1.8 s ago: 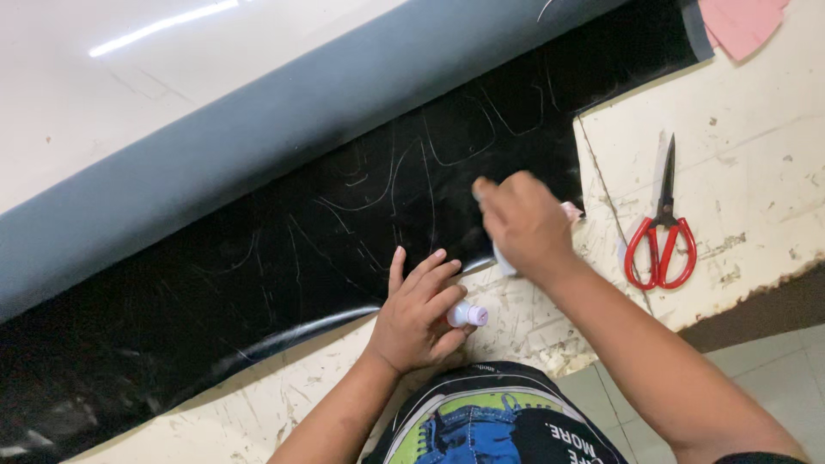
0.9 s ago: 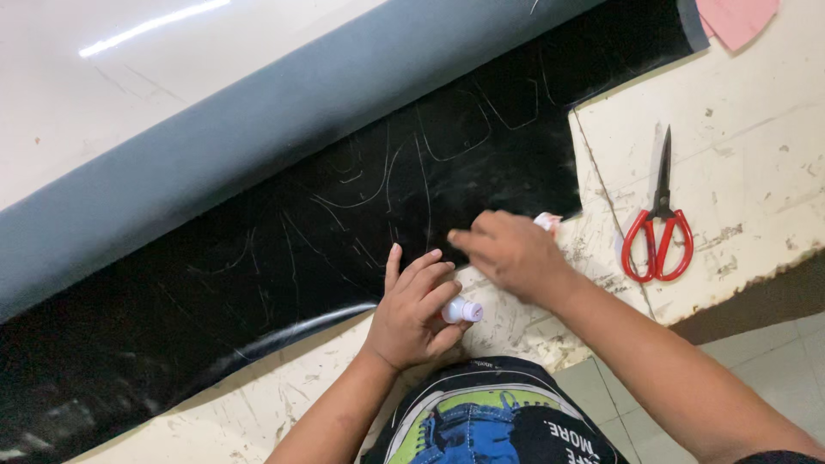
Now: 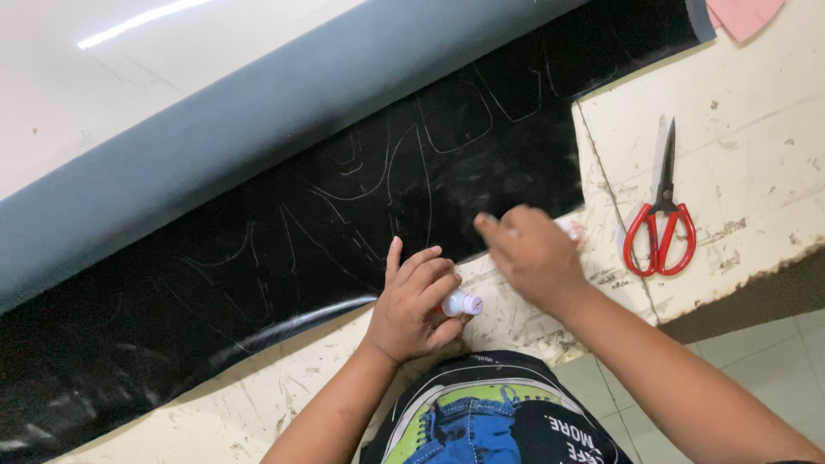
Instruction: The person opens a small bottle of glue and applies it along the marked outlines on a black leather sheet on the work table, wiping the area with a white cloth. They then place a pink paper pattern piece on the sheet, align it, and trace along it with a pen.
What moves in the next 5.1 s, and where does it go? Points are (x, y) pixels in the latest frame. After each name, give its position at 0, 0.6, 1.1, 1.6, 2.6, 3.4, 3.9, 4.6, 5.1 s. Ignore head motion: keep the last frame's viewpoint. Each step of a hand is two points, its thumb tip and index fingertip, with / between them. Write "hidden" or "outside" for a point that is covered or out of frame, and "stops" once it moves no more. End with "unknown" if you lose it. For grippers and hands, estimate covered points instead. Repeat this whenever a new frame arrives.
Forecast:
small glue bottle with red label: (459, 303) (456, 300) (455, 284) (434, 276) (388, 263) stops
white cloth: (565, 231) (547, 275) (501, 328) (503, 325) (513, 240) (488, 228) (506, 228) (545, 237) (542, 263)
left hand: (466, 319)/(457, 283) (464, 316)/(454, 278) (457, 300)/(454, 264) (432, 291)/(430, 259) (407, 272)/(385, 244) stops
right hand: (486, 247)/(473, 227) (481, 300)/(466, 284) (491, 299)/(480, 280) (483, 285)/(470, 270) (494, 176)/(490, 155) (465, 185)/(458, 168) (475, 190)/(469, 174) (475, 252)/(462, 237) (466, 284)/(460, 273)

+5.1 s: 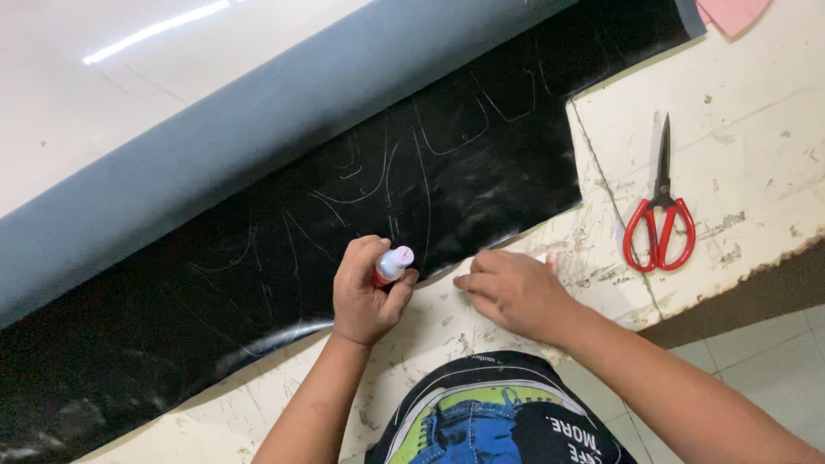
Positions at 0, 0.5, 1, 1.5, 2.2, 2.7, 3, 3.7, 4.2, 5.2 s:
small glue bottle with red label: (391, 264) (392, 265) (392, 267) (391, 267) (389, 262) (387, 262) (389, 259) (383, 270) (419, 293) (416, 298)
white cloth: (544, 259) (564, 204) (535, 188) (531, 185) (519, 244) (520, 255) (496, 226) (489, 297) (470, 308) (460, 340)
left hand: (410, 274)/(389, 244) (410, 274)/(387, 244) (410, 275)/(390, 244) (410, 274)/(388, 244) (408, 271)/(387, 241) (406, 270)/(386, 242) (407, 267)/(388, 240) (408, 277)/(383, 249) (456, 302)/(429, 274) (452, 304)/(432, 288)
right hand: (469, 282)/(463, 270) (475, 221)/(464, 206) (468, 203)/(452, 190) (459, 187)/(445, 172) (491, 195)/(473, 180) (504, 208)/(500, 187) (464, 182)/(453, 169) (491, 279)/(478, 270) (479, 270)/(472, 259) (470, 307)/(453, 285)

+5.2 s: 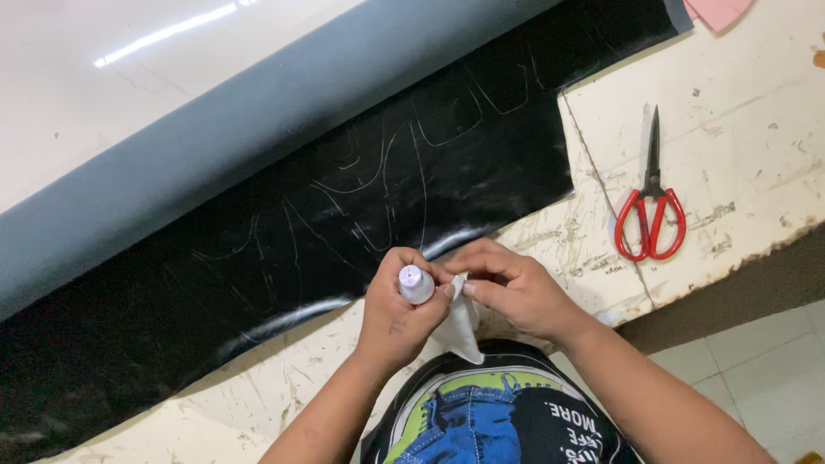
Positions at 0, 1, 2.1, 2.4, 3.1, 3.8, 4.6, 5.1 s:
small glue bottle with red label: (415, 284) (421, 286) (433, 276) (436, 265) (436, 261) (438, 262) (379, 255) (386, 255)
white cloth: (458, 325) (474, 283) (472, 307) (477, 304) (467, 314) (462, 317) (489, 215) (461, 200)
left hand: (450, 289)/(430, 274) (455, 283)/(429, 272) (452, 293)/(427, 258) (439, 282)/(427, 248) (423, 275)/(435, 248) (424, 270)/(435, 248) (401, 263)/(372, 239) (407, 263)/(380, 238)
right hand: (467, 293)/(451, 273) (471, 281)/(468, 243) (471, 279)/(464, 263) (483, 273)/(475, 257) (470, 273)/(457, 258) (463, 274)/(448, 263) (498, 171)/(496, 157) (465, 163)/(462, 148)

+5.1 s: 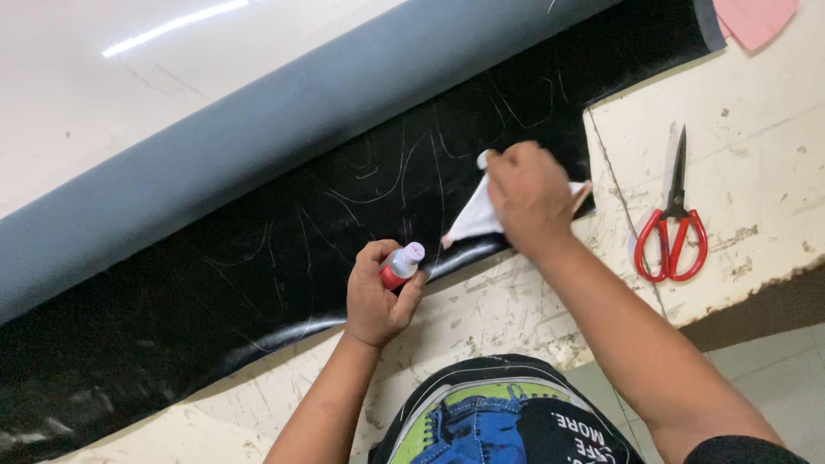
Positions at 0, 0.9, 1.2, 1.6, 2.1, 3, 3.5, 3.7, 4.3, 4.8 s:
small glue bottle with red label: (401, 266) (401, 265) (403, 267) (401, 266) (402, 265) (395, 264) (409, 260) (417, 286) (414, 310) (405, 307)
white cloth: (480, 213) (495, 217) (517, 238) (482, 268) (471, 231) (509, 276) (589, 216) (569, 187) (523, 210) (491, 334)
left hand: (422, 274)/(395, 248) (421, 274)/(396, 248) (422, 276)/(397, 251) (420, 276)/(398, 249) (421, 275)/(397, 247) (417, 274)/(393, 251) (430, 272)/(404, 246) (443, 294)/(410, 274) (444, 299)/(399, 284) (432, 296)/(396, 282)
right hand: (486, 174)/(482, 160) (510, 197)/(503, 172) (513, 226)/(505, 207) (485, 231)/(465, 217) (477, 199)/(458, 178) (515, 244)/(500, 229) (612, 189)/(600, 173) (583, 162)/(573, 142) (535, 184)/(530, 179) (474, 326)/(466, 323)

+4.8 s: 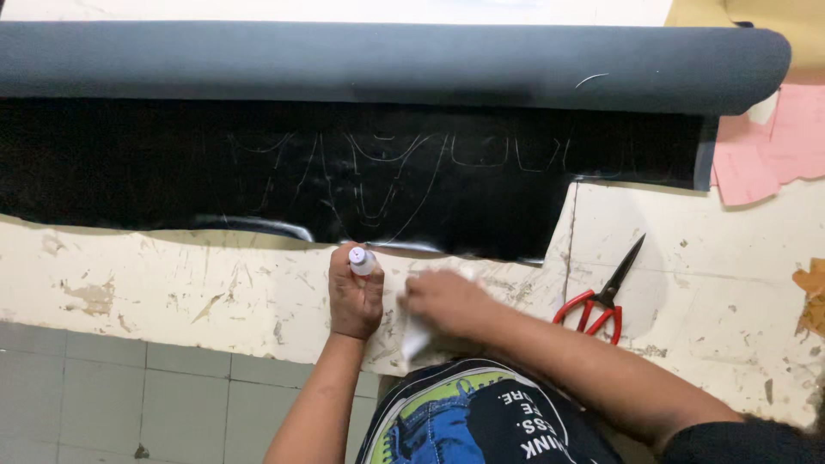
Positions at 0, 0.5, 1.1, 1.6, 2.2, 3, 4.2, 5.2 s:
small glue bottle with red label: (361, 262) (264, 337) (167, 295) (164, 264) stops
white cloth: (418, 330) (386, 321) (279, 250) stops
left hand: (385, 261)/(366, 238) (283, 344)/(266, 329) (191, 287)/(165, 269) (185, 261)/(145, 239) (198, 291)/(172, 272) outside outside outside
right hand: (406, 311)/(402, 306) (378, 304)/(376, 280) (372, 299)/(392, 265) (532, 275)/(567, 253) (473, 254)/(534, 225) (59, 260)/(58, 246) outside outside

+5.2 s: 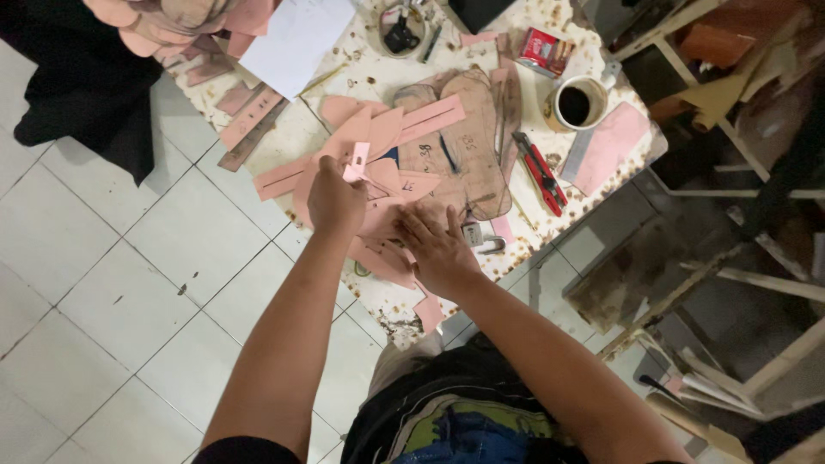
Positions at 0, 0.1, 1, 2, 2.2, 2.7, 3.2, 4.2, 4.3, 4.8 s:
pink pattern strip with two holes: (357, 161) (357, 160) (367, 265) (608, 392) outside outside outside outside outside outside
pink pattern strip with long slot: hidden hidden (397, 259) (617, 424) outside outside outside outside outside outside
thin pen: (522, 210) (522, 210) (519, 226) outside outside hidden hidden outside outside hidden
left hand: (368, 170)/(340, 155) (373, 166)/(350, 154) (387, 255)/(385, 244) (613, 395)/(607, 402) outside outside outside outside outside outside
right hand: (396, 260)/(379, 208) (408, 252)/(388, 208) (524, 226)/(536, 215) outside outside outside outside outside outside outside

